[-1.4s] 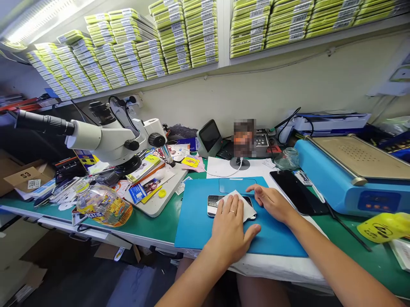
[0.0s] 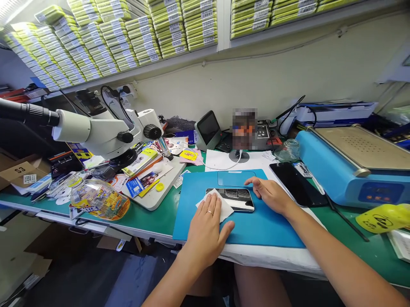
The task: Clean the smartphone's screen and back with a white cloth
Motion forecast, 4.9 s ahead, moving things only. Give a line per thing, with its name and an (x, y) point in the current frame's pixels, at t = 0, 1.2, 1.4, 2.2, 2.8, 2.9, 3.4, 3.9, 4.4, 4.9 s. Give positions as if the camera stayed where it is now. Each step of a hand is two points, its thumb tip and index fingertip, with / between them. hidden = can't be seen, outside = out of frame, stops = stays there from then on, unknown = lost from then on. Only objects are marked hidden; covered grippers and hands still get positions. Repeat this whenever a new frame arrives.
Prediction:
white cleaning cloth: (216, 204) (208, 199) (207, 199) (245, 197) (215, 194) (216, 191) (216, 195) (211, 207) (209, 209) (222, 201)
left hand: (231, 218)/(220, 195) (218, 212)/(211, 192) (217, 211)/(211, 191) (269, 215)/(249, 191) (228, 204)/(217, 187) (232, 203)/(220, 185) (231, 209)/(220, 189) (227, 221)/(217, 197) (229, 234)/(215, 203) (245, 226)/(231, 196)

